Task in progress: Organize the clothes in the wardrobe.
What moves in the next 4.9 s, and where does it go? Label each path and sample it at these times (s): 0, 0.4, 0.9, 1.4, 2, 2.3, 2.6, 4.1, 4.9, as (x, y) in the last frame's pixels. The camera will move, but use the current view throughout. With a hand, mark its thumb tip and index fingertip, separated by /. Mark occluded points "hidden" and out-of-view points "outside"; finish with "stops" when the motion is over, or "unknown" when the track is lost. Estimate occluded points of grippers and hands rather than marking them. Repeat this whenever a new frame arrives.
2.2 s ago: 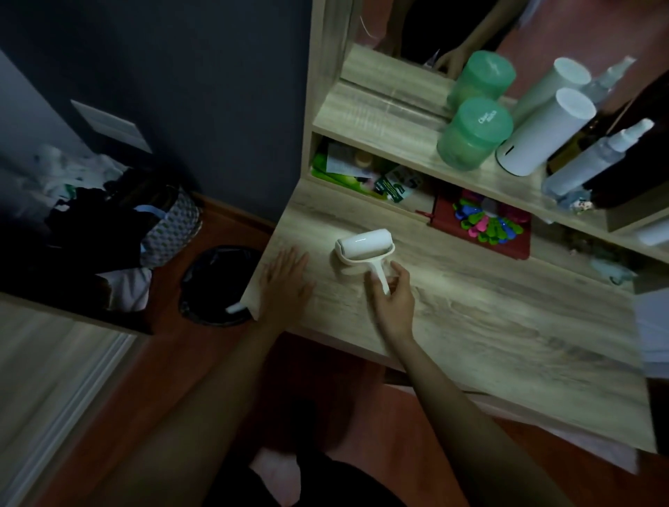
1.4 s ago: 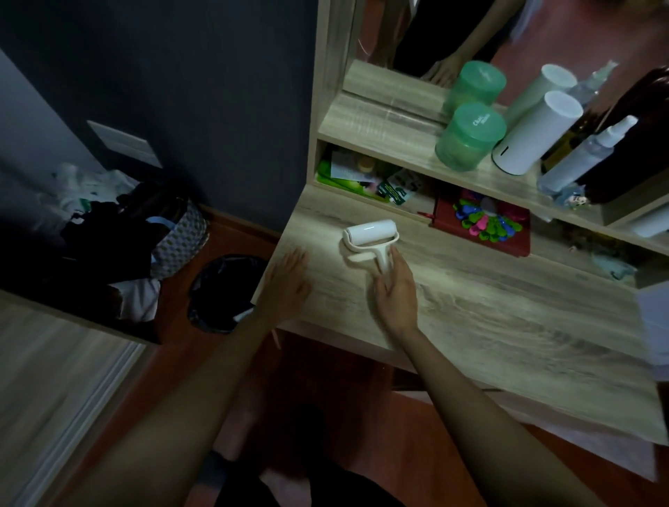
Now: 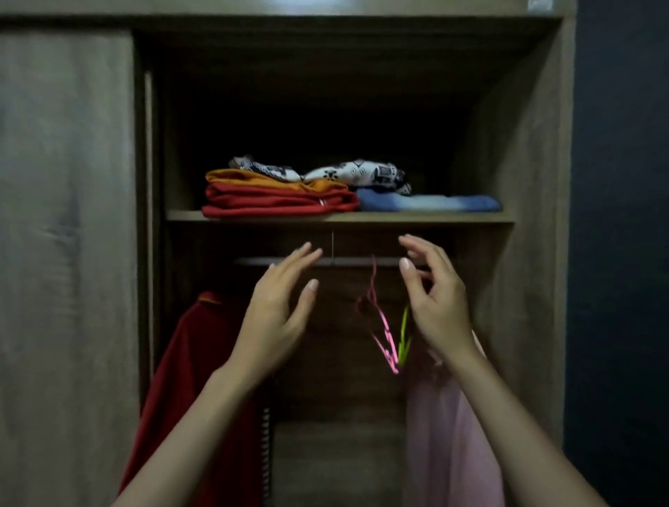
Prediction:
black and white patterned garment: (332, 174) (332, 174) (332, 174) (329, 168) (322, 167) (323, 171) (324, 172) (419, 168) (408, 184)
left hand: (316, 283)/(319, 250) (296, 166)/(292, 139) (267, 182)/(258, 144) (262, 158)/(264, 152) (260, 166)/(262, 159) (249, 136)/(226, 131) (284, 130)/(259, 141) (384, 152)/(382, 141) (359, 156)/(351, 140)
right hand: (405, 261)/(401, 238) (388, 158)/(392, 140) (366, 174)/(383, 153) (371, 178)/(377, 161) (378, 174)/(384, 162) (398, 150)/(406, 153) (366, 139)/(383, 152) (450, 135)/(460, 121) (453, 166)/(456, 154)

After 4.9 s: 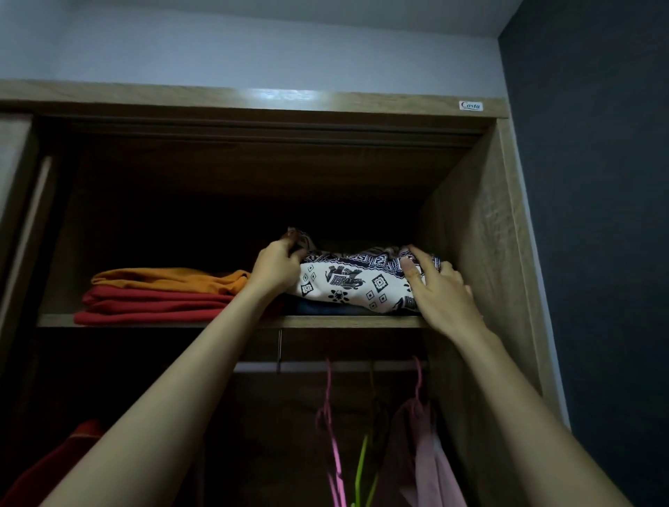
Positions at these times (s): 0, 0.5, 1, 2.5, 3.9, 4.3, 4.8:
black and white patterned garment: (355, 280) (355, 279) (355, 283) (326, 284) stops
orange T-shirt: (172, 279) (172, 279) (172, 279) (151, 276) (162, 278) (163, 278) (159, 273)
left hand: (302, 247)/(296, 229) (319, 248)/(310, 232) (326, 260)/(318, 237) (148, 259)/(155, 261) (153, 263)/(163, 265) (156, 274)/(166, 260) (154, 253)/(164, 261)
right hand: (406, 261)/(411, 246) (381, 277)/(395, 247) (391, 272)/(401, 245) (209, 278)/(227, 254) (225, 261)/(249, 255) (217, 254)/(247, 255) (218, 270)/(224, 276)

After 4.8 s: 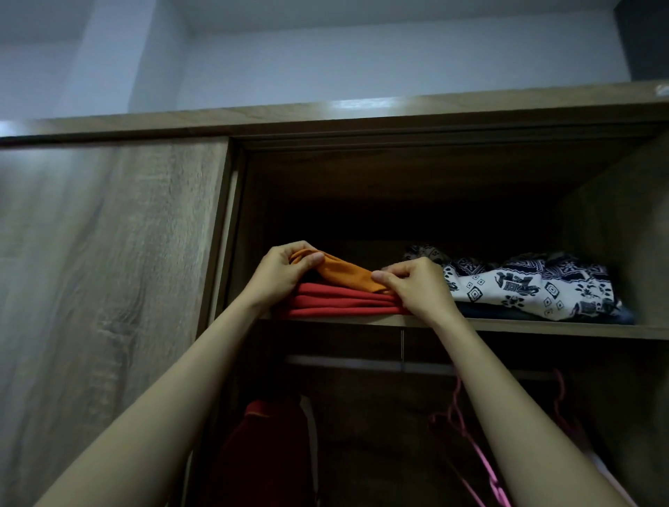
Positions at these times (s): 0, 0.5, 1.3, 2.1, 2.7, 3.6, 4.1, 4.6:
orange T-shirt: (343, 273) (349, 267) (339, 263) (349, 264) (342, 258) (336, 255) (324, 272) (331, 266)
left hand: (319, 254)/(325, 262) (308, 244)/(316, 251) (307, 244)/(315, 253) (327, 282)/(333, 257) (320, 264)/(328, 235) (313, 248)/(314, 214) (304, 281)/(313, 243) (312, 269)/(315, 253)
right hand: (374, 271)/(375, 277) (412, 234)/(394, 253) (360, 274)/(366, 260) (377, 249)/(384, 273) (373, 237)/(386, 264) (375, 249)/(370, 237) (341, 276)/(343, 260) (350, 257)/(353, 248)

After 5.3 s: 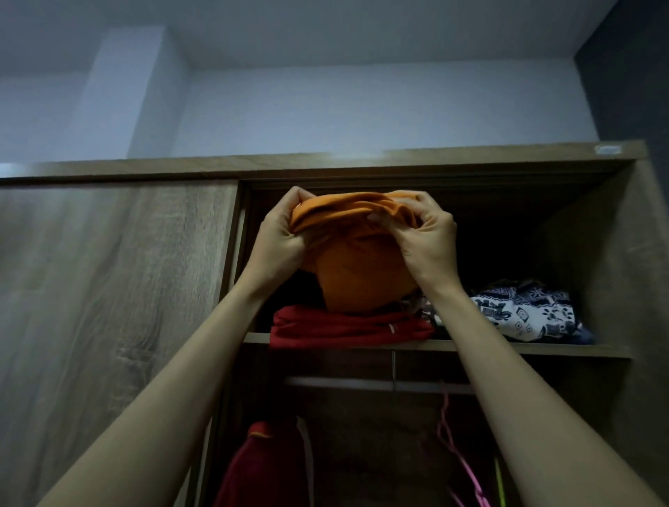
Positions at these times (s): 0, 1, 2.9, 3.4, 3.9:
orange T-shirt: (355, 249) outside hidden outside outside
left hand: (335, 226)/(326, 214) (541, 327)/(546, 347) unknown
right hand: (372, 214)/(378, 202) outside/(647, 347) unknown

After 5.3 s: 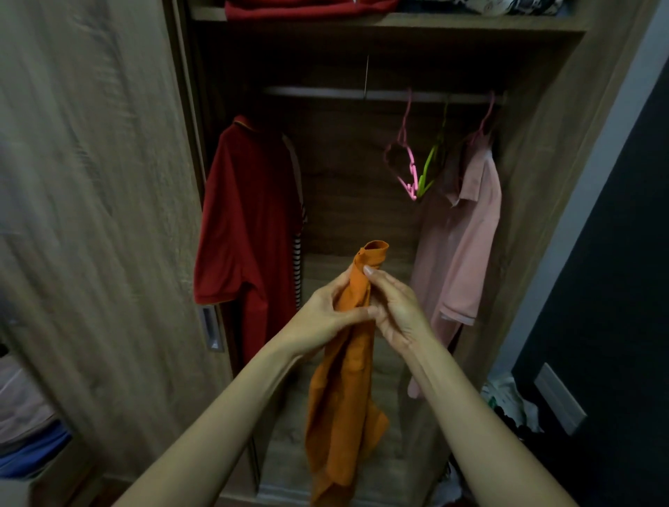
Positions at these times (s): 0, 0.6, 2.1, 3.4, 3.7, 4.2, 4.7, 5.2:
orange T-shirt: (345, 371) (336, 351) (302, 280) (291, 313) (280, 325) (314, 332) (330, 348) (312, 337)
pink plastic hanger: (408, 157) (408, 157) (399, 129) (375, 218) (394, 262) (368, 247) (389, 209) (307, 211)
left hand: (377, 305)/(376, 269) (296, 254)/(309, 263) (288, 230)/(297, 173) (264, 246)/(280, 202) (261, 247)/(277, 206) (344, 230)/(362, 223) (372, 191)/(373, 200) (289, 194)/(288, 203)
right hand: (364, 272)/(353, 270) (415, 256)/(407, 257) (384, 148)/(404, 128) (431, 260)/(410, 255) (472, 310)/(442, 304) (448, 286)/(419, 286) (393, 288)/(394, 272) (455, 268)/(453, 299)

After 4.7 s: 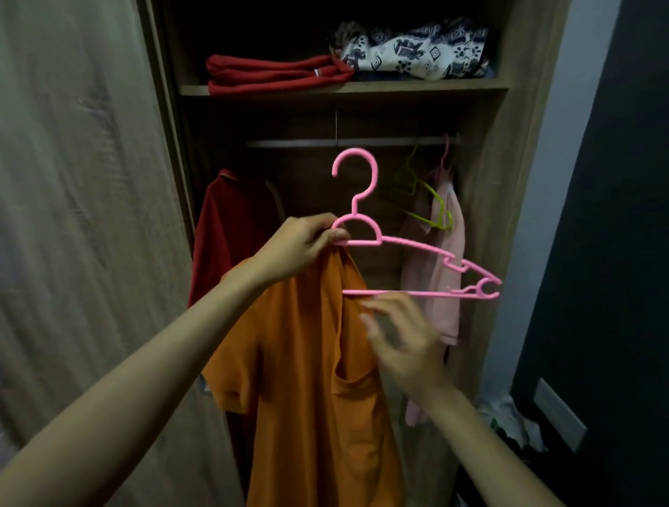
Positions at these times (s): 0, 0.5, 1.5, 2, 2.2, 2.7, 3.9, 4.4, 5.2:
orange T-shirt: (314, 376) (298, 368) (351, 369) (347, 374) (360, 358) (352, 328) (279, 268) (265, 267) (265, 267)
pink plastic hanger: (358, 246) (286, 252) (350, 245) (334, 248) (321, 240) (346, 218) (284, 170) stops
folded red garment: (277, 73) (277, 73) (277, 73) (277, 73) (277, 73) (277, 73) (277, 73) (277, 73) (259, 76)
left hand: (341, 231)/(344, 238) (269, 238)/(269, 246) (265, 240)/(270, 245) (326, 239)/(336, 233) (318, 231)/(326, 231) (265, 225)/(252, 191) (184, 208)/(166, 178) (186, 198)/(169, 166) (248, 100)/(229, 49)
right hand: (366, 316)/(366, 301) (421, 293)/(425, 321) (387, 254)/(398, 262) (366, 244)/(368, 204) (399, 263)/(394, 270) (416, 244)/(406, 244) (297, 186)/(294, 195) (296, 162)/(300, 151) (297, 50)/(318, 62)

